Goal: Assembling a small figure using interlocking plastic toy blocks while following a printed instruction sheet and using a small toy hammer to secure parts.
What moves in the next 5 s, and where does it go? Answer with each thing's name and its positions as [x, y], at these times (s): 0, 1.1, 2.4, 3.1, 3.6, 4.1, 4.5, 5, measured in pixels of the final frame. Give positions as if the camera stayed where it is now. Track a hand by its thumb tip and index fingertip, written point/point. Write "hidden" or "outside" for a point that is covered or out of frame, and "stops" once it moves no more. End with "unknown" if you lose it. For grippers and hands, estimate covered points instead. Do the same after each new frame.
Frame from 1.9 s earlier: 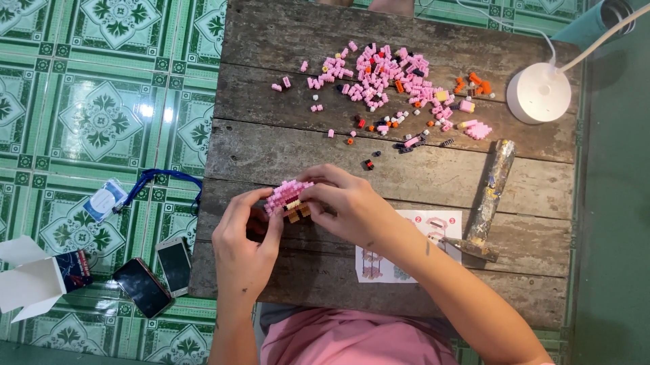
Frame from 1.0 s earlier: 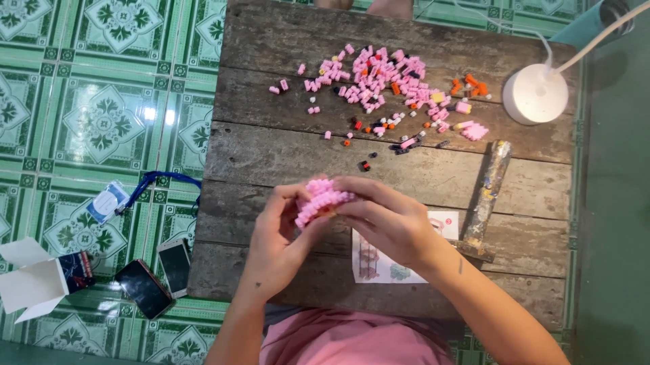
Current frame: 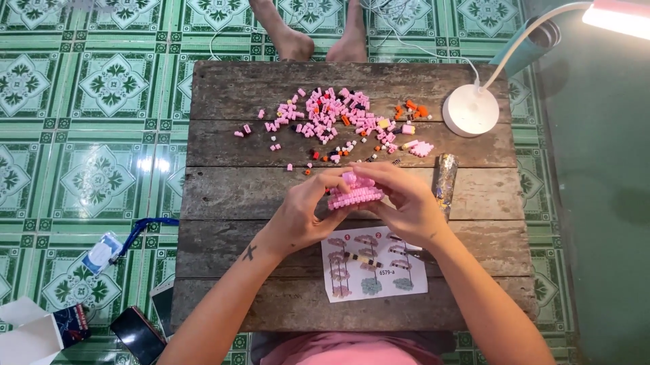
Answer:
left hand: [352, 204]/[348, 192] [354, 209]/[348, 200] [322, 189]/[341, 175] [356, 220]/[353, 187] [354, 212]/[350, 173] [353, 213]/[348, 178] [361, 220]/[348, 179] [336, 203]/[342, 192]
right hand: [360, 203]/[356, 169] [358, 206]/[364, 188] [355, 214]/[355, 189] [362, 213]/[362, 187] [361, 206]/[372, 177] [360, 208]/[369, 179] [356, 202]/[362, 175] [362, 201]/[360, 177]

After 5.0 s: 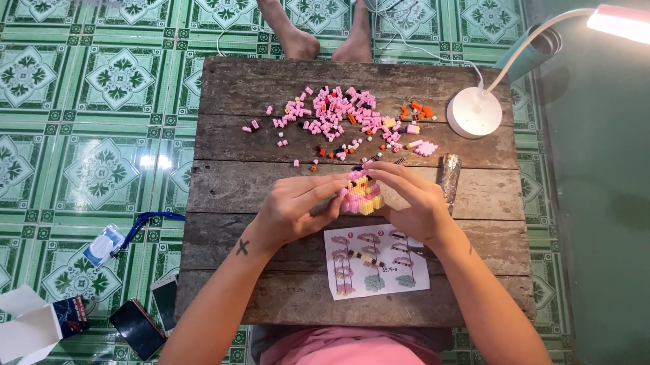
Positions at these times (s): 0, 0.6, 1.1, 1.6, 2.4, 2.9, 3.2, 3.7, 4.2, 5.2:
pink and yellow block figure: [361, 194] [359, 196] [359, 195] [360, 195] [356, 200] [355, 202] [355, 183] [352, 185] [351, 187] [290, 209]
left hand: [343, 198]/[349, 187] [349, 203]/[352, 183] [357, 210]/[354, 185] [357, 207]/[356, 179] [362, 215]/[360, 179] [364, 220]/[366, 179] [348, 226]/[353, 174] [353, 208]/[352, 162] [352, 202]/[353, 169] [300, 221]/[290, 205]
right hand: [367, 197]/[367, 174] [370, 198]/[366, 179] [373, 198]/[368, 177] [368, 197]/[370, 175] [356, 213]/[374, 180] [354, 212]/[366, 192] [369, 197]/[375, 192] [365, 200]/[365, 165] [365, 196]/[358, 164] [419, 269]/[407, 253]

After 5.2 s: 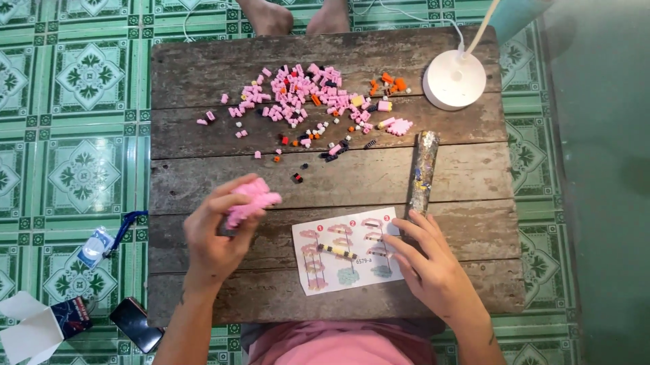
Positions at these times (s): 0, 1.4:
pink and yellow block figure: [250, 202] [213, 200]
printed instruction sheet: [348, 250] [362, 253]
left hand: [262, 215]/[248, 198] [329, 264]/[330, 263]
right hand: [398, 256]/[385, 239] [416, 243]/[409, 230]

